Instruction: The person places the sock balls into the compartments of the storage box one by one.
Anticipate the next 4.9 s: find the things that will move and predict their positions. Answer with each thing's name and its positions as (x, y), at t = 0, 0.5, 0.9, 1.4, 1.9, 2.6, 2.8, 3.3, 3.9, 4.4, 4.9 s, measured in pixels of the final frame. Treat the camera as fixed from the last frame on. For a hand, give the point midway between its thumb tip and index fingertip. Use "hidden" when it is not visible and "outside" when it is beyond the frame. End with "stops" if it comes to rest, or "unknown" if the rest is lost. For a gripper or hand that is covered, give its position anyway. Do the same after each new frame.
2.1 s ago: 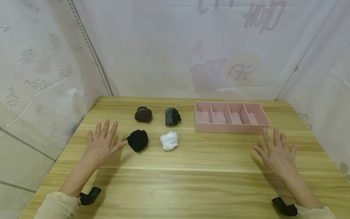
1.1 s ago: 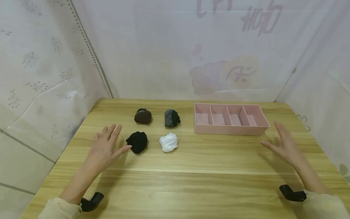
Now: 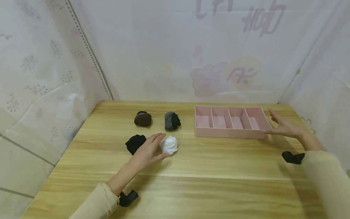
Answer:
white sock ball: (169, 145) (169, 145) (170, 145) (170, 145) (174, 142) (202, 116) (204, 116) (206, 118) stops
left hand: (162, 145) (165, 146) (166, 145) (166, 144) (171, 139) (198, 113) (201, 114) (204, 117) (202, 121) (202, 121) (206, 117)
right hand: (264, 119) (262, 118) (259, 117) stops

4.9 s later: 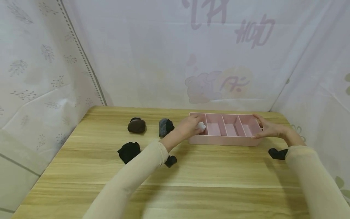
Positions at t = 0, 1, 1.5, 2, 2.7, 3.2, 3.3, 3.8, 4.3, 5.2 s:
black sock ball: (129, 152) (129, 152) (129, 152) (130, 153) (131, 151) (149, 141) (155, 139) (185, 127) (203, 124) (217, 121)
left hand: (200, 125) (160, 139) (136, 146) (129, 153) (129, 150) (148, 140) (154, 138) (183, 127) (200, 123) (214, 121)

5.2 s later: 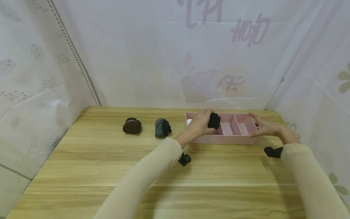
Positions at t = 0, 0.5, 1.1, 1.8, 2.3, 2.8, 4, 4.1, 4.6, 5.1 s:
left hand: (211, 121) (211, 124) (211, 126) (211, 127) (211, 129) (214, 125) (176, 120) (173, 120) (163, 123) (161, 126)

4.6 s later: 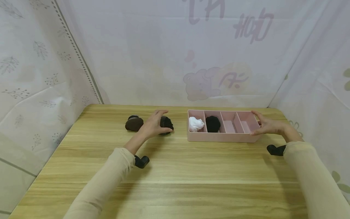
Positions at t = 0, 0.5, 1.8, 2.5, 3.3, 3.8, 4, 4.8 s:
gray and black sock ball: (166, 125) (166, 124) (186, 113) (219, 114) (236, 118) (236, 123) (235, 123) (233, 126)
left hand: (166, 121) (163, 124) (182, 113) (215, 113) (232, 117) (232, 122) (232, 122) (229, 126)

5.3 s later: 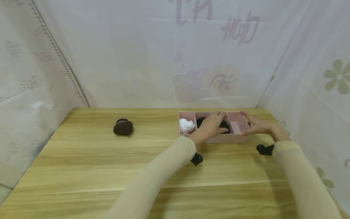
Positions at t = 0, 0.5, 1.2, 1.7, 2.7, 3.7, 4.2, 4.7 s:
brown sock ball: (123, 127) (123, 127) (123, 127) (123, 127) (124, 125) (127, 125) (152, 115) (185, 110)
left hand: (223, 124) (214, 119) (177, 119) (154, 117) (124, 123) (123, 124) (150, 114) (181, 109)

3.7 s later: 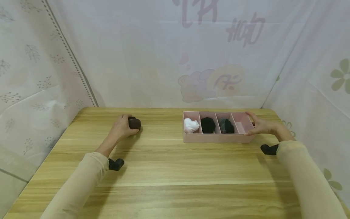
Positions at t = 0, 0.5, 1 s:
brown sock ball: (133, 123) (158, 114) (190, 109)
left hand: (130, 123) (155, 114) (186, 109)

